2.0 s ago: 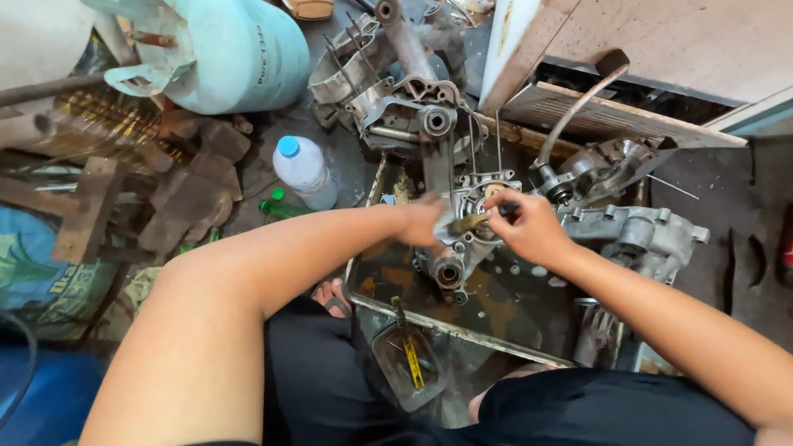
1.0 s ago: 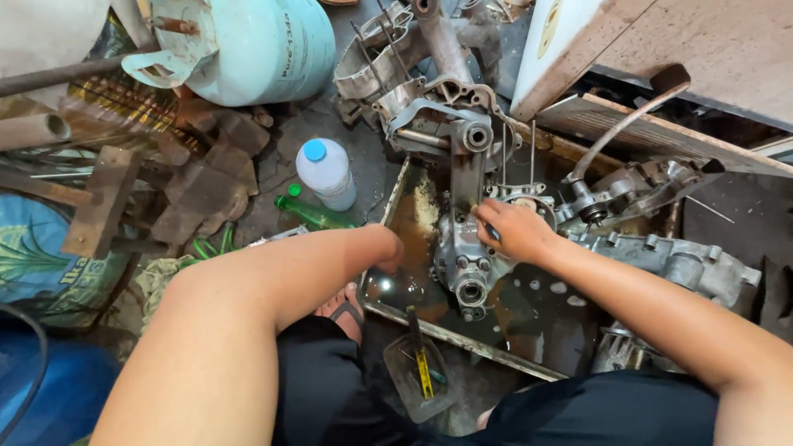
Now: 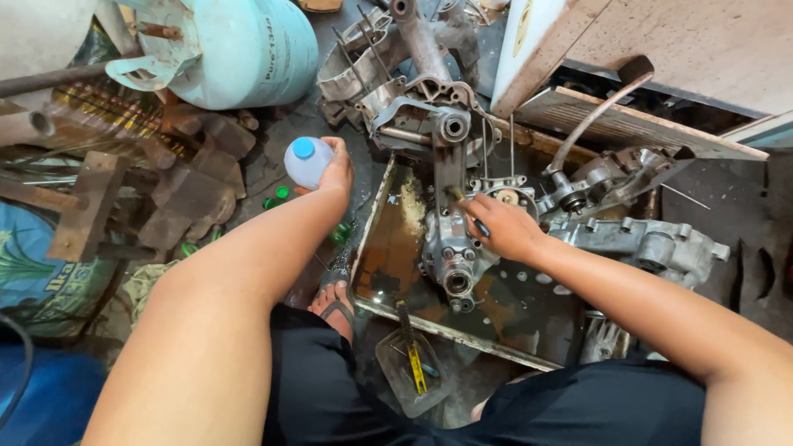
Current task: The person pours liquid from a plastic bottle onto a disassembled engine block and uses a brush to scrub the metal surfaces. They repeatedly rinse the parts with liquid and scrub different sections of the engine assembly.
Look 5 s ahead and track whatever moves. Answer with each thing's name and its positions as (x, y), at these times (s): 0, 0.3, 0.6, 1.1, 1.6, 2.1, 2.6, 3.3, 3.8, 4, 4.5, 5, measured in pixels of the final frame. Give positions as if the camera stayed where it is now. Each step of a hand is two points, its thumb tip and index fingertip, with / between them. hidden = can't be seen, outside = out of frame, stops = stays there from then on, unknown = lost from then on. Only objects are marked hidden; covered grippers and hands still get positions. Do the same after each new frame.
small brush with black handle and yellow band: (470, 212) (462, 178) (468, 210) (484, 208) (506, 220) (506, 230) (500, 228) (519, 223) (495, 212) (490, 229) (466, 204) (467, 214)
left hand: (315, 184)/(335, 168) (344, 196)/(348, 192) (352, 227)/(358, 219) (361, 274)/(366, 269) (356, 258)/(364, 252) (375, 249)/(377, 247) (376, 256)/(378, 252) (376, 253)/(376, 249) (383, 250)/(382, 246) stops
right hand: (467, 222)/(464, 210) (470, 201)/(462, 184) (460, 216)/(455, 208) (475, 212)/(471, 212) (495, 222)/(498, 225) (497, 231)/(493, 230) (495, 234)/(499, 229) (509, 230)/(515, 231) (493, 214)/(481, 209) (483, 223)/(477, 226) (458, 203)/(455, 201) (456, 221)/(465, 219)

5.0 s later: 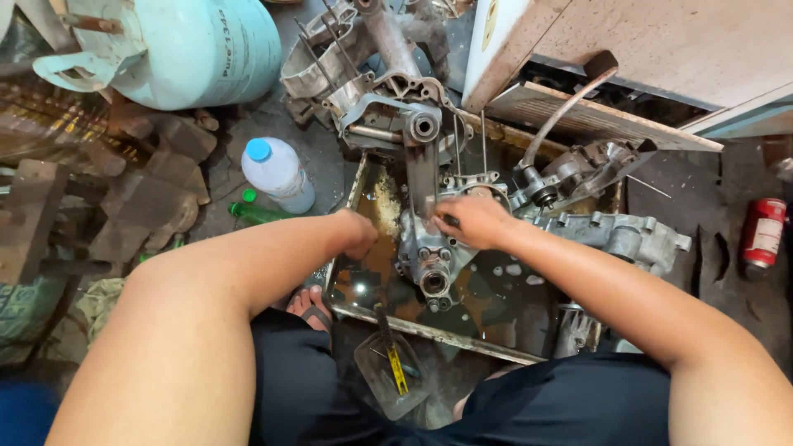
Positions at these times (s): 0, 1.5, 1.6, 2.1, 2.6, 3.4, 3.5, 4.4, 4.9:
small brush with black handle and yellow band: (442, 216) (467, 221) (470, 229) (479, 252) (506, 267) (501, 310) (504, 302) (507, 296) (648, 239)
aluminium crankcase half with mounting arm, bearing and two studs: (439, 217) (439, 217) (439, 217) (439, 217) (445, 220) (456, 227) (457, 226) (486, 256) (494, 255)
left hand: (362, 252)/(361, 245) (364, 249)/(361, 242) (366, 249)/(362, 242) (373, 247)/(372, 239) (377, 154)/(370, 99) (459, 141)/(448, 114) (453, 136)/(448, 126) (559, 211)/(554, 208) (597, 257)/(599, 245)
right hand: (432, 223)/(440, 220) (455, 220)/(467, 223) (463, 237)/(470, 247) (476, 252)/(479, 259) (459, 296)/(452, 270) (435, 309)/(452, 271) (434, 308)/(452, 273) (488, 308)/(491, 297) (576, 186)/(585, 212)

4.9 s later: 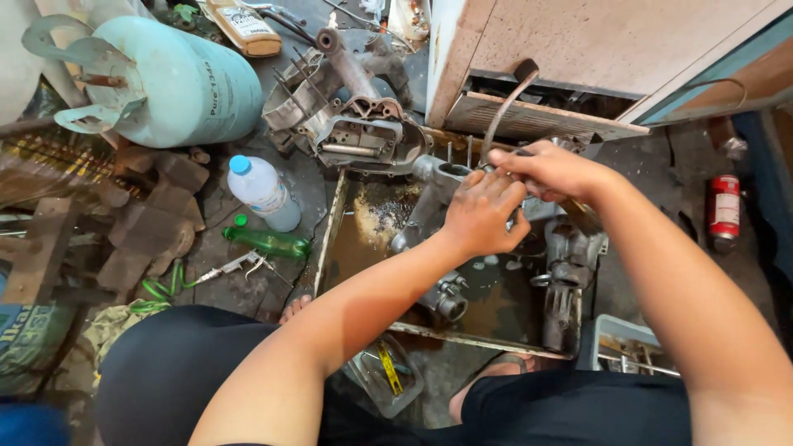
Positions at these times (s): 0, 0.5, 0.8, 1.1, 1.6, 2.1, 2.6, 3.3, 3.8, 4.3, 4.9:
small brush with black handle and yellow band: (560, 193) hidden hidden hidden (550, 173) (521, 138) (494, 129) (553, 149) (534, 167) (495, 174) (414, 287)
aluminium crankcase half with mounting arm, bearing and two studs: (442, 229) (435, 229) (437, 229) (447, 238) (446, 236) (425, 242) (414, 216) (407, 226) (404, 233) (409, 227) (405, 233)
left hand: (518, 212)/(515, 200) (513, 220)/(521, 201) (480, 268)/(485, 258) (443, 226)/(417, 191) (460, 214)/(455, 204) (443, 215)/(421, 213) (444, 182)/(413, 165) (430, 184)/(390, 170) (438, 182)/(395, 172) (393, 182)/(382, 179) (364, 357)/(357, 348)
right hand: (493, 157)/(511, 181) (454, 175)/(472, 171) (454, 173)/(476, 170) (462, 187)/(482, 187) (489, 215)/(479, 180) (485, 194)/(457, 163) (488, 140)/(469, 119) (545, 144)/(536, 151) (527, 162)/(522, 171) (493, 178)/(486, 175) (405, 301)/(414, 303)

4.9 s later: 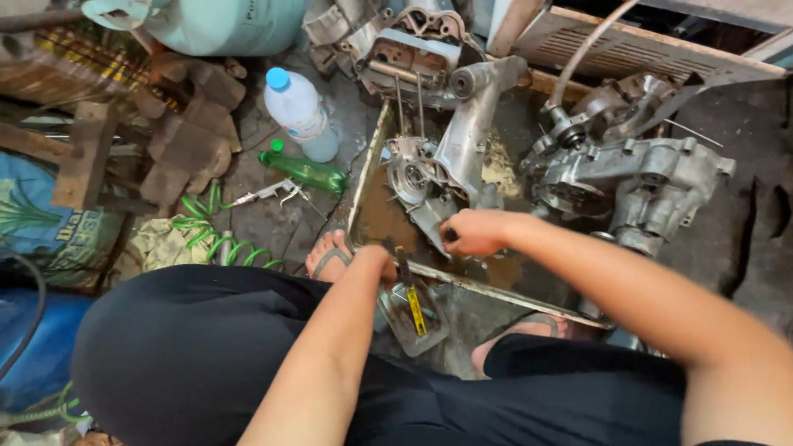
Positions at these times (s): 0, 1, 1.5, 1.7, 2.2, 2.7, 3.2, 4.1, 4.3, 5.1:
small brush with black handle and yellow band: (452, 233) (418, 175) (437, 158) (448, 153) (514, 68) (627, 182) (617, 168) (615, 190) (626, 217) (647, 248)
clear plastic bottle with blue cap: (301, 115) (319, 107) (335, 113) (313, 99) (430, 39) (582, 205) (562, 186) (553, 200) (555, 218) (565, 234)
left hand: (390, 295)/(383, 286) (346, 128)/(302, 106) (353, 137)/(319, 109) (340, 113)/(301, 92) (450, 25)/(424, 12) (492, 99)/(516, 108) (490, 84)/(508, 88) (486, 85)/(498, 83) (491, 96)/(500, 87) (471, 128)/(542, 122)
right hand: (441, 246)/(450, 250) (413, 184)/(406, 191) (415, 168)/(425, 175) (419, 172)/(437, 167) (469, 141)/(509, 63) (582, 228)/(611, 183) (563, 221)/(604, 181) (567, 232)/(605, 202) (576, 258)/(616, 229) (596, 287)/(630, 257)

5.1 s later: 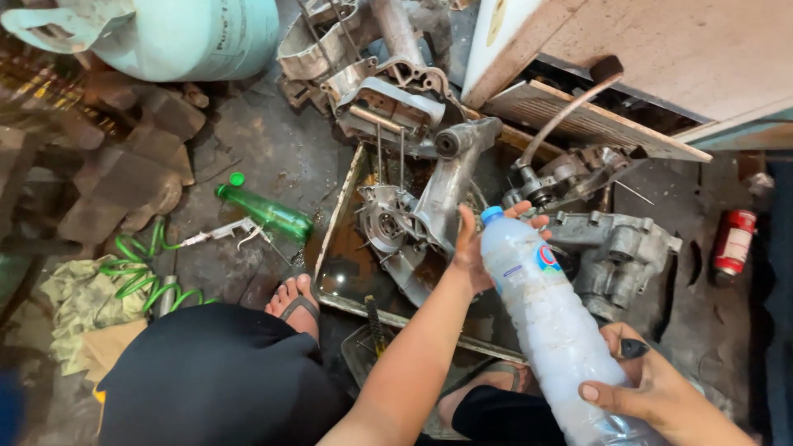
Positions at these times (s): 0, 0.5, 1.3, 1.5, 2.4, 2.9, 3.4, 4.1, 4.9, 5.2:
small brush with black handle and yellow band: (631, 349) (628, 355) (641, 270) (607, 259) (476, 219) (488, 190) (505, 206) (458, 200) (466, 198) (481, 202)
clear plastic bottle with blue cap: (555, 327) (557, 349) (575, 231) (563, 221) (267, 123) (248, 133) (251, 140) (234, 134) stops
left hand: (461, 205)/(530, 207) (471, 243)/(529, 228) (684, 121)/(638, 117) outside/(745, 110) (282, 81)/(257, 78) (239, 81)/(221, 77) (242, 95)/(224, 73) (375, 235)/(374, 228) (369, 216)/(368, 210) (369, 213)/(368, 207)
right hand: (585, 386)/(613, 353) (582, 395)/(614, 368) (580, 321)/(586, 252) (518, 296)/(521, 219) (465, 221)/(460, 231) (482, 197)/(480, 198) (495, 204)/(486, 210) (446, 198)/(447, 200) (455, 200)/(453, 201) (470, 203)/(463, 207)

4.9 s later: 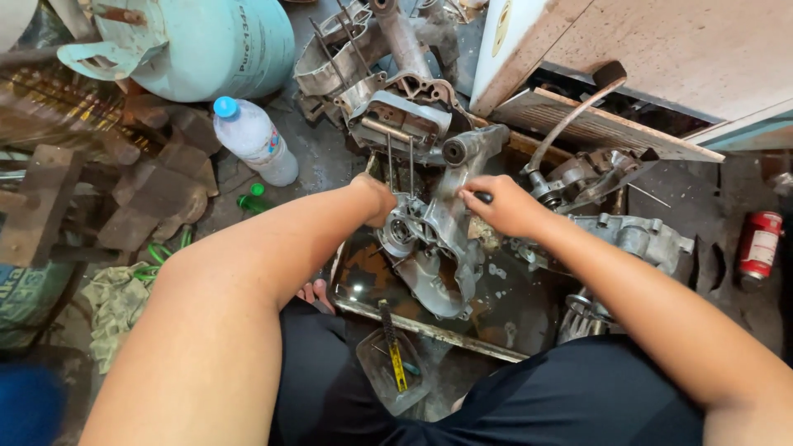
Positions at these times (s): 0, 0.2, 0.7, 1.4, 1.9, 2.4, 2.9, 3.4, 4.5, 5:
small brush with black handle and yellow band: (471, 195) (486, 198) (488, 192) (486, 178) (462, 180) (486, 185) (465, 212) (468, 207) hidden hidden
clear plastic bottle with blue cap: (255, 141) (255, 141) (255, 141) (255, 141) (255, 141) (255, 141) (255, 141) (255, 141) (464, 166) (483, 183)
left hand: (380, 217)/(379, 212) (380, 213)/(379, 209) (378, 213)/(379, 207) (369, 213)/(369, 207) (387, 212)/(386, 207) (370, 208)/(369, 204) (343, 204)/(337, 196) (253, 118)/(194, 94) (500, 35)/(468, 43) (551, 30)/(519, 47)
right hand: (460, 196)/(458, 198) (474, 198)/(468, 203) (482, 196)/(478, 190) (481, 187)/(476, 173) (453, 185)/(456, 182) (479, 185)/(474, 186) (461, 215)/(456, 214) (465, 204)/(456, 206) (488, 260)/(488, 163) (482, 290)/(484, 217)

